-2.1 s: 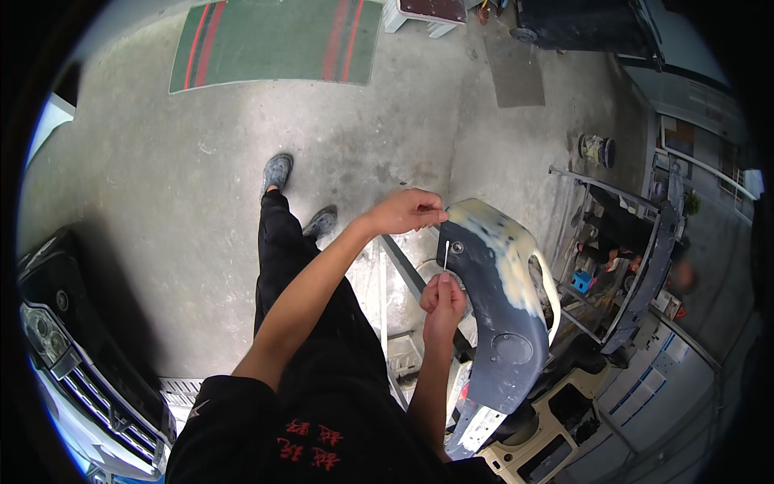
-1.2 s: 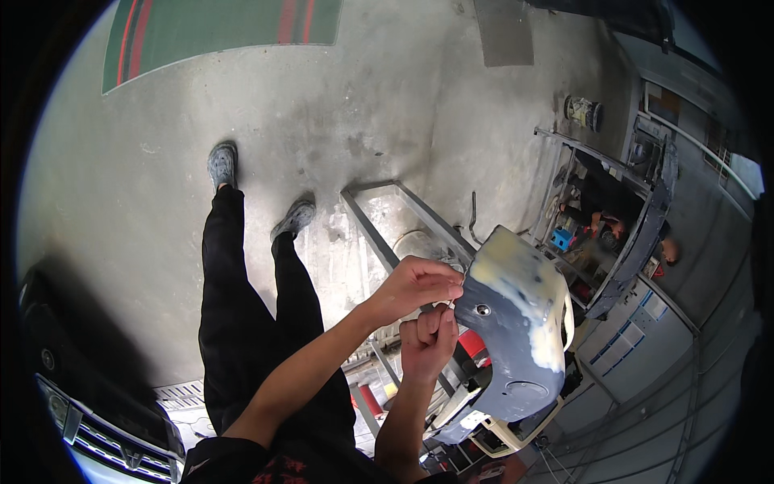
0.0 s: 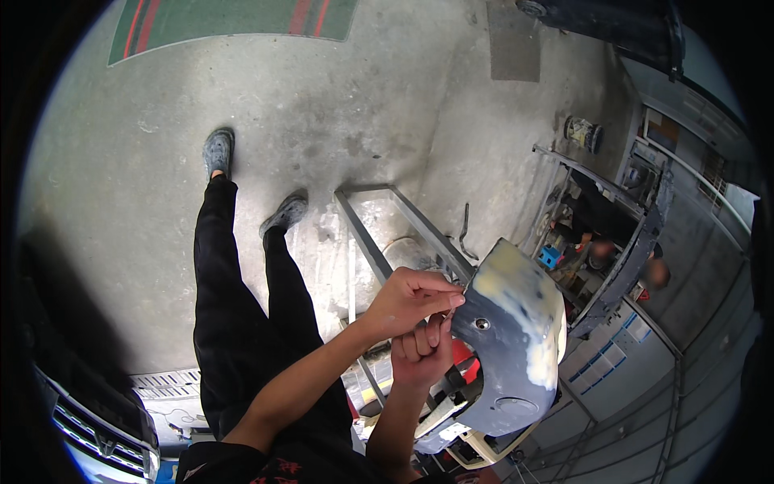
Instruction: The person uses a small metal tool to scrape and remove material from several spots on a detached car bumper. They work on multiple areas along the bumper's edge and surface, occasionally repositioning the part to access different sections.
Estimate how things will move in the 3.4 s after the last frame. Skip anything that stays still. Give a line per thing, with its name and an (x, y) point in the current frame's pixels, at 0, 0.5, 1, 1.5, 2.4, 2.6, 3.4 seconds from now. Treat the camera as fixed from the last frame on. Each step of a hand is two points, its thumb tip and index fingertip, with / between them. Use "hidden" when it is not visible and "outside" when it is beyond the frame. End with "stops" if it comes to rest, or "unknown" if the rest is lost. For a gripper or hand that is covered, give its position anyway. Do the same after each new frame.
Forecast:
right hand: (451, 319)/(436, 339) (452, 314)/(436, 343) (450, 319)/(436, 344) (451, 318)/(437, 343) (446, 311)/(430, 334) (445, 314)/(428, 339) (432, 318)/(423, 344)

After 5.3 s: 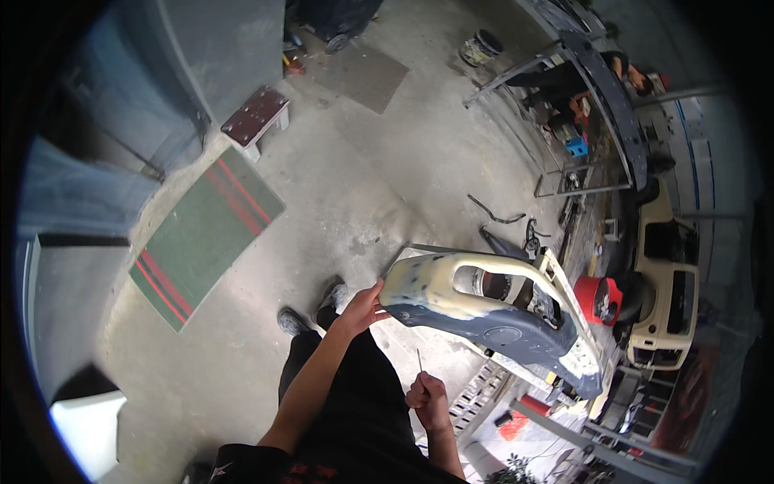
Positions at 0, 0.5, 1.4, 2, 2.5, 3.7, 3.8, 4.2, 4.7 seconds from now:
small thin metal scraping tool: (420, 361) (424, 281) (382, 291) (359, 296) (378, 306) (385, 310) (389, 308) (391, 286) (400, 274)
left hand: (381, 282)/(395, 290) (393, 261)/(394, 281) (392, 273)/(378, 286) (398, 266)/(387, 283) (386, 273)/(394, 288) (389, 256)/(401, 273) (396, 256)/(406, 272) (409, 273)/(412, 280) (403, 266)/(400, 279)
right hand: (425, 373)/(426, 393) (431, 296)/(426, 318) (477, 348)/(462, 341) (358, 302)/(339, 304) (374, 312)/(359, 312) (387, 310)/(368, 319) (390, 307)/(369, 314) (391, 285)/(373, 285) (394, 271)/(386, 264)

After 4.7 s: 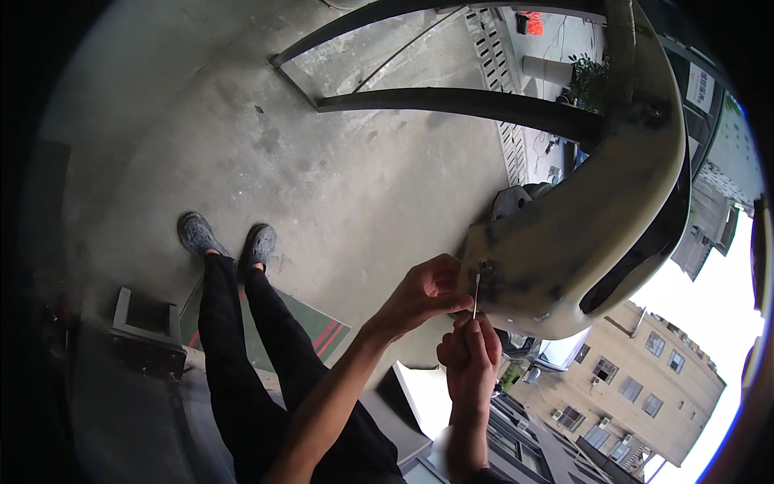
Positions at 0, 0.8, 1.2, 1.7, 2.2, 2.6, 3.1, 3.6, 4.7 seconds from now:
small thin metal scraping tool: (475, 298) (483, 306) (486, 306) (482, 300) (484, 311) (482, 310) (482, 310) (473, 299) (423, 248)
left hand: (472, 301)/(471, 278) (486, 297)/(473, 290) (488, 297)/(473, 290) (484, 283)/(481, 289) (485, 294)/(481, 288) (484, 293)/(479, 290) (483, 294)/(478, 289) (476, 280)/(477, 289) (468, 251)/(461, 257)
right hand: (478, 321)/(462, 329) (485, 324)/(468, 320) (490, 325)/(474, 322) (486, 315)/(469, 307) (490, 325)/(474, 313) (485, 324)/(469, 316) (488, 324)/(470, 321) (479, 317)/(460, 318) (416, 267)/(402, 247)

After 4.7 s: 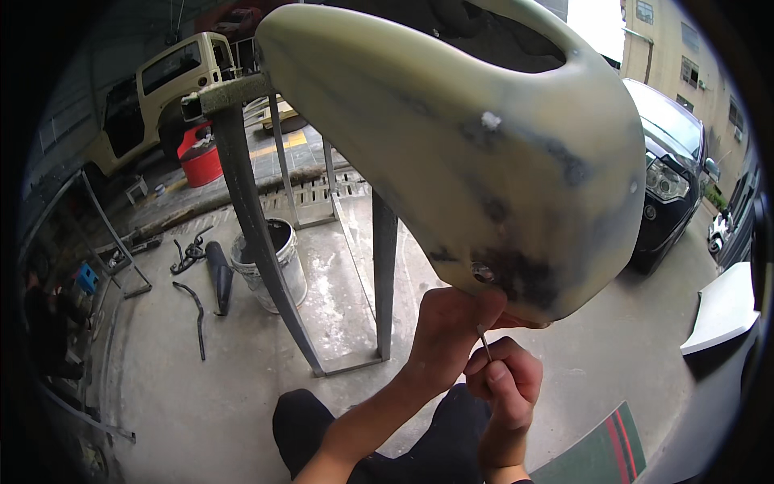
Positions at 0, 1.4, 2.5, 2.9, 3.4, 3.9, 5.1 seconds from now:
small thin metal scraping tool: (485, 346) (474, 320) (440, 294) (445, 296) (452, 299) (448, 293) (456, 299)
left hand: (488, 291)/(517, 293) (462, 296)/(487, 291) (443, 287)/(447, 284) (446, 273)/(444, 271) (451, 273)/(448, 280) (452, 268)/(449, 273) (454, 278)/(451, 279)
right hand: (499, 367)/(476, 371) (480, 332)/(455, 338) (447, 312)/(418, 285) (442, 314)/(415, 296) (460, 310)/(425, 305) (457, 308)/(424, 268) (471, 312)/(421, 324)

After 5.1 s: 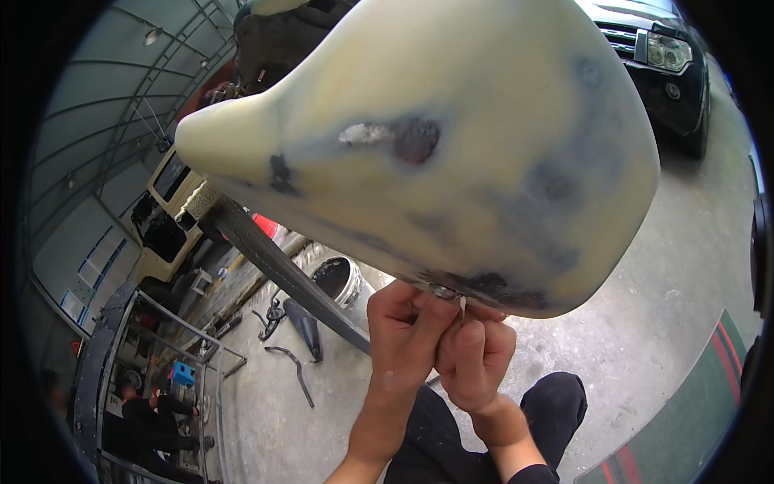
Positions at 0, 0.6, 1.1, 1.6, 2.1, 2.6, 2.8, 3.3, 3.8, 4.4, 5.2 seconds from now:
small thin metal scraping tool: (462, 307) (462, 306) (455, 299) (450, 302) (449, 306) (450, 304) (452, 304) (460, 300) (461, 301) (498, 300) (491, 296)
left hand: (445, 291)/(452, 287) (448, 296)/(449, 286) (444, 289)/(443, 263) (444, 285)/(442, 274) (446, 283)/(441, 266) (444, 291)/(440, 261) (443, 292)/(443, 267) (450, 285)/(456, 274) (443, 288)/(453, 264) (479, 286)/(490, 269) (462, 294)/(487, 263)
right hand: (476, 320)/(438, 342) (476, 323)/(439, 284) (459, 312)/(431, 285) (449, 316)/(426, 299) (439, 316)/(427, 299) (441, 315)/(429, 298) (441, 316)/(433, 302) (452, 310)/(444, 315) (470, 322)/(443, 291) (518, 317)/(522, 367) (506, 320)/(506, 356)

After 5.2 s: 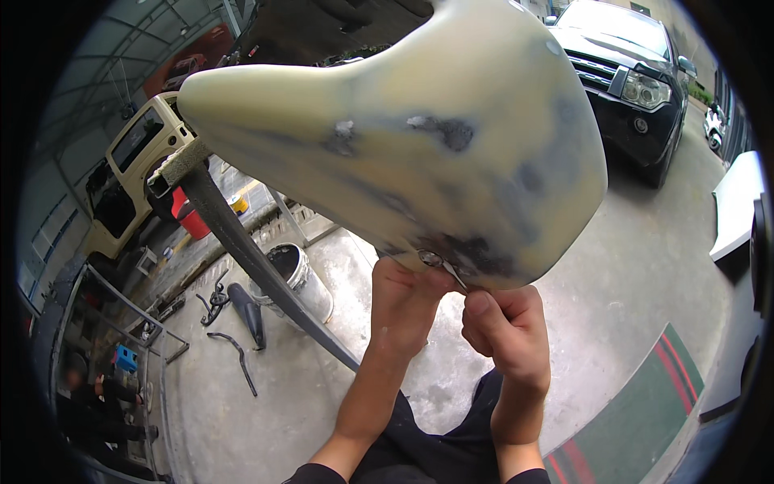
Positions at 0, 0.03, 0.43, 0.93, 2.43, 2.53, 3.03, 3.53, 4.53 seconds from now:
small thin metal scraping tool: (456, 277) (456, 279) (459, 280) (461, 281) (530, 292) (538, 284) (541, 292) (532, 296) (543, 288)
left hand: (436, 271)/(455, 248) (436, 270)/(455, 246) (437, 276)/(456, 250) (437, 268)/(455, 247) (466, 277)/(482, 257) (487, 287)/(492, 258) (501, 282)/(499, 254) (500, 283)/(502, 262) (499, 284)/(508, 258)
right hand: (470, 297)/(467, 332) (472, 298)/(470, 335) (469, 304)/(457, 311) (471, 300)/(470, 337) (537, 312)/(530, 314) (543, 306)/(538, 311) (542, 302)/(545, 308) (531, 302)/(526, 330) (541, 307)/(539, 323)

